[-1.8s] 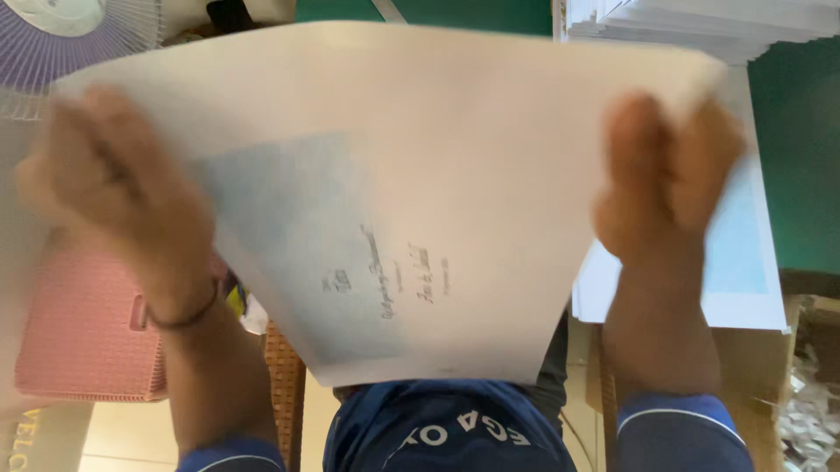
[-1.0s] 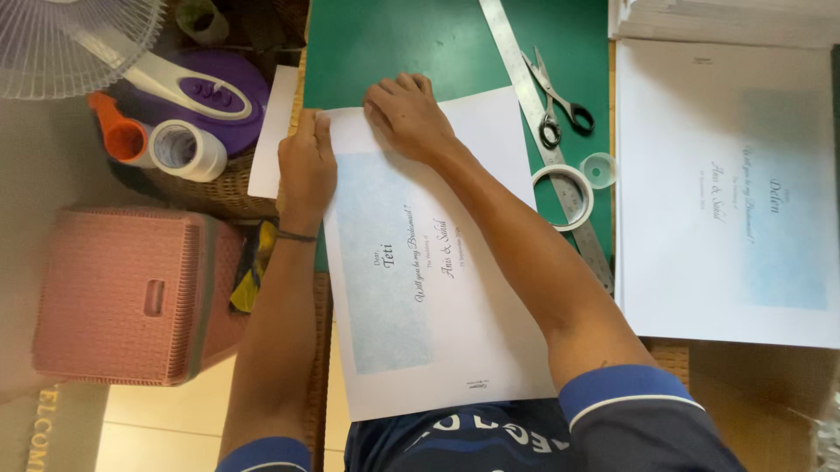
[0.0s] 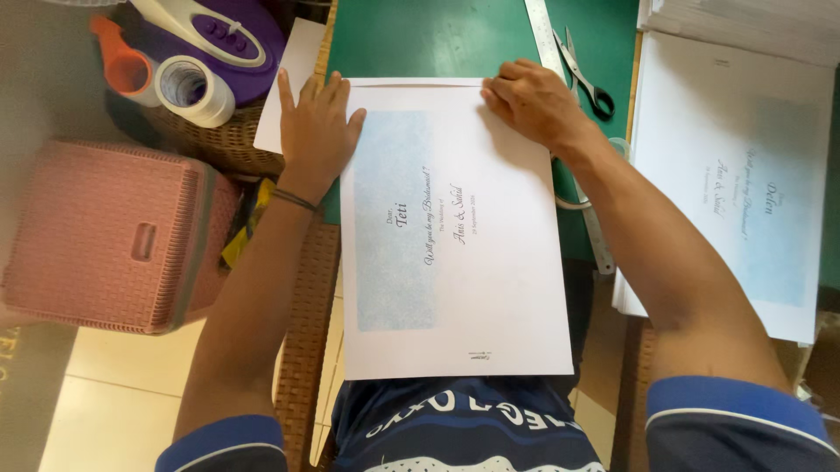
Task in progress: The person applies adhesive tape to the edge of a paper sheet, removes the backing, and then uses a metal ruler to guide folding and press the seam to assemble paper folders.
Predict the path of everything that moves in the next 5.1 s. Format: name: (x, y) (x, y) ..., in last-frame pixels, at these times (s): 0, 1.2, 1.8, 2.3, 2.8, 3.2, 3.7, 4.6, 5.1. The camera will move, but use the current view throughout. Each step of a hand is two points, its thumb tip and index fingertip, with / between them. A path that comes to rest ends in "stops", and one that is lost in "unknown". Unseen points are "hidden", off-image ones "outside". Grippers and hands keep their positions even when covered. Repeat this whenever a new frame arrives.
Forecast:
white folded paper printed "Teti" with a blue panel: (449, 216) (440, 216) (437, 217) (433, 220) stops
thin white tape backing strip: hidden hidden hidden hidden (339, 68) (571, 199) outside hidden hidden
left hand: (362, 112)/(343, 81) (367, 129)/(331, 94) (375, 128)/(333, 92) (375, 130)/(334, 93) (376, 128)/(332, 97) (375, 128)/(330, 96) (374, 129)/(329, 98) (371, 130)/(335, 101) (367, 127)/(335, 98)
right hand: (483, 92)/(492, 90) (331, 58)/(332, 54) (331, 76)/(338, 70) (328, 79)/(334, 75) (339, 61)/(350, 65) (384, 111)/(381, 103) outside (509, 77)/(496, 70) (510, 73)/(507, 71)

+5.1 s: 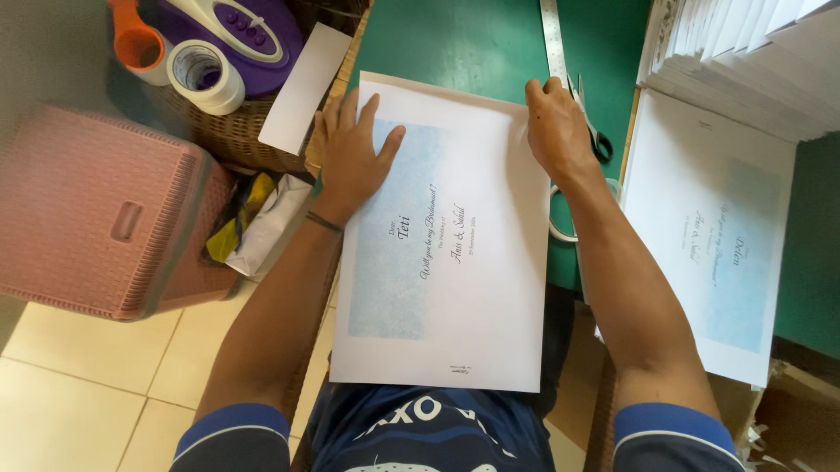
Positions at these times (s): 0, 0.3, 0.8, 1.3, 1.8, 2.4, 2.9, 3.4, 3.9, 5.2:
white folded paper printed "Teti" with a blue panel: (446, 232) (447, 231) (443, 229) (448, 233) (440, 234) (451, 177) (439, 198) (446, 238) (453, 242) (440, 235)
left hand: (402, 132)/(373, 99) (397, 129)/(372, 97) (400, 126)/(382, 103) (396, 119)/(390, 86) (400, 126)/(379, 93) (396, 118)/(370, 76) (370, 115)/(359, 88) (376, 113)/(361, 76) (401, 112)/(399, 85) (378, 140)/(356, 106)
right hand: (542, 106)/(539, 104) (540, 111)/(540, 107) (497, 112)/(503, 101) (494, 121)/(501, 121) (424, 138)/(451, 99) (467, 76)/(473, 68) (459, 323)/(427, 304) (534, 97)/(575, 55) (439, 112)/(428, 103) (394, 142)/(383, 117)

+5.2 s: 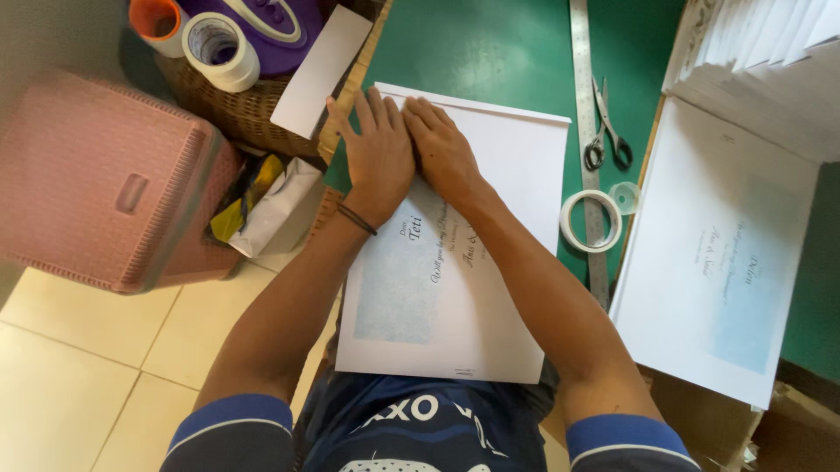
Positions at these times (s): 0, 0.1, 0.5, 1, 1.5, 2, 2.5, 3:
left hand: (402, 131)/(383, 93) (398, 133)/(382, 95) (400, 136)/(383, 109) (417, 135)/(388, 94) (422, 132)/(390, 94) stops
right hand: (418, 134)/(410, 108) (405, 115)/(399, 89) (403, 106)/(397, 89) (388, 64)/(396, 62) (385, 74)/(393, 70) (397, 61)/(402, 63) (794, 257)/(790, 251) unknown

